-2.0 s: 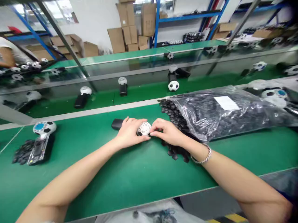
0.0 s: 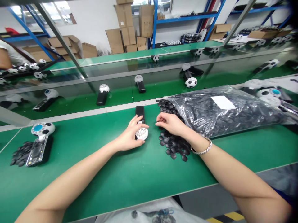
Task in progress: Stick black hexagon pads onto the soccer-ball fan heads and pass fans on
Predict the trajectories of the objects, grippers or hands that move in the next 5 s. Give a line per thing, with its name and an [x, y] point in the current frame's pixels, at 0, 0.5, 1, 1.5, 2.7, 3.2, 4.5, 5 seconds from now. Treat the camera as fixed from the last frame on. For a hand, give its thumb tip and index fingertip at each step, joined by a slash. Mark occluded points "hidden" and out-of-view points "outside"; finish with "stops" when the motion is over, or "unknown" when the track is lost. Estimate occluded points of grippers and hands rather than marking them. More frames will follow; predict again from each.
soccer-ball fan with black handle: [141, 127] [141, 126] [142, 126] [142, 126] [144, 129] [145, 129] [130, 87] [130, 87]
soccer-ball fan with black handle: [103, 94] [103, 94] [103, 94] [103, 94] [103, 94] [103, 94] [151, 78] [147, 98]
black hexagon pad: [150, 131] [146, 138] hidden hidden hidden hidden hidden hidden
left hand: [142, 141]/[148, 128] [147, 144]/[148, 123] [144, 140]/[149, 128] [146, 141]/[145, 126] [147, 141]/[147, 128] [145, 138]/[147, 129] [148, 94]/[146, 86] unknown
right hand: [156, 124]/[156, 123] [146, 138]/[146, 139] [151, 127]/[153, 129] [160, 128]/[158, 128] [148, 135]/[146, 137] [145, 135]/[149, 134] [173, 118]/[169, 121] [164, 122]/[158, 120]

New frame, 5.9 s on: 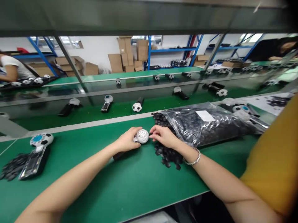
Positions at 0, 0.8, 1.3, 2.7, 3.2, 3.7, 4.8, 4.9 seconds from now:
left hand: [139, 144]/[142, 128] [140, 144]/[142, 128] [143, 144]/[142, 128] [135, 141]/[144, 129] [133, 138]/[145, 129] [147, 144]/[144, 129] stops
right hand: [150, 136]/[150, 134] [149, 138]/[147, 138] [147, 141]/[146, 142] [160, 126]/[160, 127] [153, 133]/[150, 133] [147, 139]/[144, 141] [146, 140]/[147, 134] [146, 139]/[146, 133]

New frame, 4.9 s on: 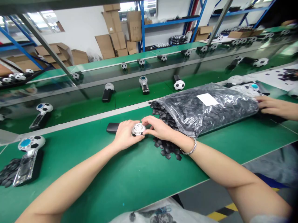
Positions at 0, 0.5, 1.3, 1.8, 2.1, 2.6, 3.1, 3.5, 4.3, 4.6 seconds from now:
left hand: [144, 136]/[141, 123] [144, 138]/[141, 123] [137, 146]/[144, 132] [138, 143]/[141, 127] [139, 142]/[140, 126] [139, 138]/[140, 123] [141, 137]/[141, 124] [140, 137]/[141, 124] [137, 139]/[141, 125] [137, 139]/[141, 126]
right hand: [143, 133]/[143, 126] [156, 119]/[157, 121] [153, 127]/[151, 126] [144, 134]/[142, 135] [144, 133]/[142, 134] [145, 131]/[144, 132] [142, 134]/[142, 134] [140, 134]/[143, 133] [162, 118]/[161, 119] [156, 122]/[152, 122]

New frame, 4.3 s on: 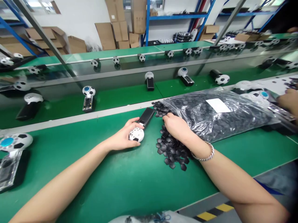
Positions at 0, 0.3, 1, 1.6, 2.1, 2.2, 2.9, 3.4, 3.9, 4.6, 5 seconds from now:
right hand: [166, 121]/[165, 121] [159, 126]/[155, 125] [149, 134]/[144, 137] [141, 138]/[145, 133] [142, 136]/[143, 134] [143, 136]/[143, 136] [143, 142]/[143, 141] [142, 137]/[141, 139] [143, 138]/[140, 137] [147, 137]/[145, 138] [143, 136]/[143, 137]

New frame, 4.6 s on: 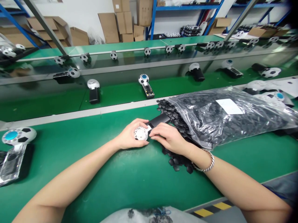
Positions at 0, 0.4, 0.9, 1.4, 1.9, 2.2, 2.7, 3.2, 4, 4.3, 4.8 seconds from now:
soccer-ball fan with black handle: [146, 130] [146, 131] [145, 131] [145, 131] [145, 131] [146, 130] [147, 130] [142, 131] [141, 132] [140, 132] [166, 92]
soccer-ball fan with blue center: [146, 85] [146, 85] [146, 85] [146, 85] [146, 85] [146, 85] [146, 85] [146, 85] [146, 85] [146, 85] [201, 71]
left hand: [148, 144]/[148, 129] [147, 141]/[148, 130] [148, 143]/[149, 131] [148, 141]/[148, 131] [147, 141]/[148, 132] [146, 147]/[146, 126] [141, 143]/[144, 123] [143, 143]/[145, 125] [144, 141]/[144, 125] [143, 139]/[144, 125] [163, 100]/[161, 88]
right hand: [152, 137]/[150, 137] [148, 136]/[148, 136] [147, 138]/[149, 138] [146, 137]/[149, 137] [147, 138]/[148, 138] [147, 141]/[147, 143] [159, 141]/[157, 146] [144, 138]/[143, 139] [143, 138]/[146, 135] [143, 137]/[147, 135] [192, 81]/[197, 75]

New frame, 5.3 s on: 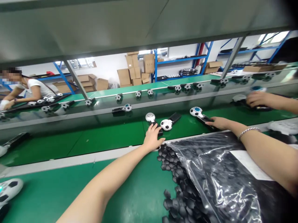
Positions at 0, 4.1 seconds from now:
soccer-ball fan with blue center: [202, 116] [55, 192]
white-headed fan with black handle: [153, 123] [15, 205]
left hand: [165, 140]/[162, 129] outside

